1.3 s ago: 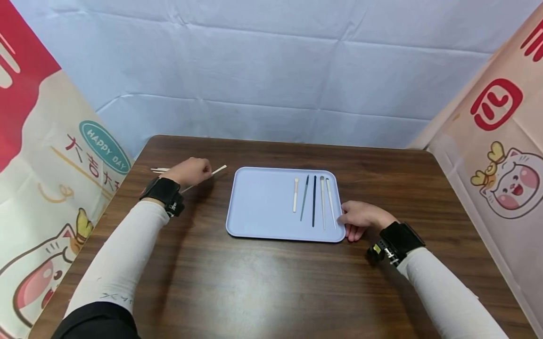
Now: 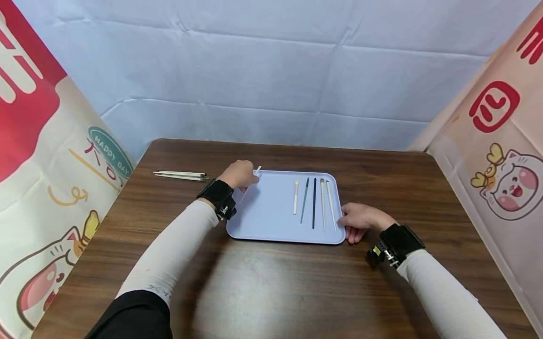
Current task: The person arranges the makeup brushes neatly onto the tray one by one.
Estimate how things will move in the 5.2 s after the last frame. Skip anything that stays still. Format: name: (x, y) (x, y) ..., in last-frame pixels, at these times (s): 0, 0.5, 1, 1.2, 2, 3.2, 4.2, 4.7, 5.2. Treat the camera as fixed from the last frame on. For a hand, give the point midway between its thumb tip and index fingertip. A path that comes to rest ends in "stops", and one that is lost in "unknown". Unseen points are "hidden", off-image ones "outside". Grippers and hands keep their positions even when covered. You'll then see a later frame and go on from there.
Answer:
thin white makeup brush: (247, 185) (264, 193) (275, 196) (278, 198) (283, 201) (286, 201) stops
left hand: (260, 183) (276, 186) (286, 192) (288, 193) (293, 193) (296, 192) (281, 179) (261, 168) (229, 169)

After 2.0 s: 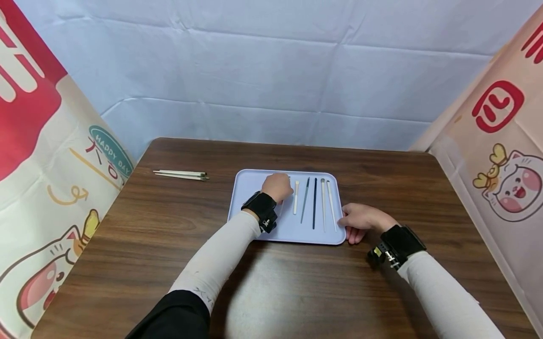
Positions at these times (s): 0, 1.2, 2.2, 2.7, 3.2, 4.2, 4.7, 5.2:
left hand: (294, 193) (297, 192) (282, 179) (262, 168) (229, 168) (198, 179) (194, 180) (192, 180)

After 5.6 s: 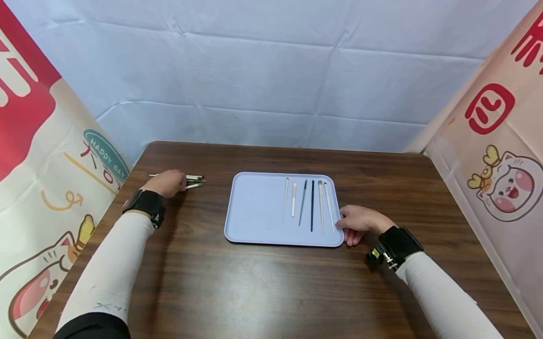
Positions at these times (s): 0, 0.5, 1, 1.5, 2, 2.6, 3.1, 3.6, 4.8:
cream makeup brush with brown bristles: (180, 189) (180, 189) (187, 190) (199, 188) (213, 186) (230, 189) (244, 191) (257, 195) (271, 201)
left hand: (191, 187) (193, 186) (201, 186) (212, 184) (225, 182) (241, 186) (254, 189) (267, 191) (280, 193)

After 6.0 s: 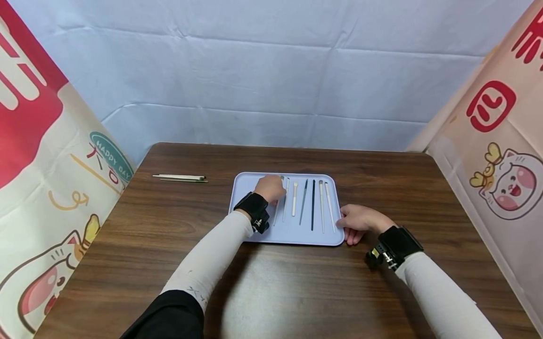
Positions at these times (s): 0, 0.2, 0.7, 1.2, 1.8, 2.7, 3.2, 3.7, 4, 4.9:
left hand: (287, 194) (288, 194) (288, 193) (287, 191) (279, 183) (239, 172) (219, 173) (203, 176) (199, 182) (194, 184)

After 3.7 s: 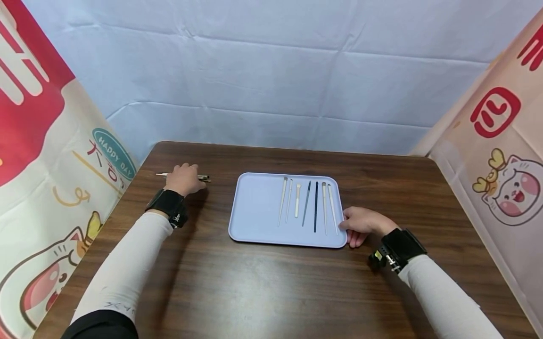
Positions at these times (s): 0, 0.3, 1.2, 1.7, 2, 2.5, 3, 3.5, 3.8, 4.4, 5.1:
thin dark green makeup brush: (189, 180) (189, 180) (188, 184) (188, 186) (188, 185) (191, 181) (197, 180) (205, 180) (213, 182) (227, 184) (241, 190)
left hand: (207, 176) (203, 181) (198, 183) (198, 184) (196, 183) (200, 178) (208, 178) (215, 179) (223, 180) (237, 182) (251, 184)

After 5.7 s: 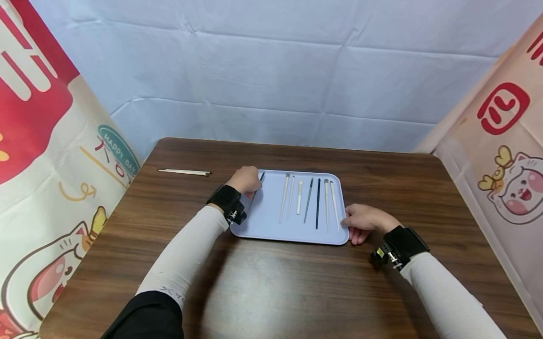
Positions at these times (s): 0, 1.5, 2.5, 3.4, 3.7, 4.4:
thin dark green makeup brush: (255, 193) (275, 197) stops
left hand: (263, 186) (282, 190) (283, 188) (265, 179) (251, 175) (220, 171)

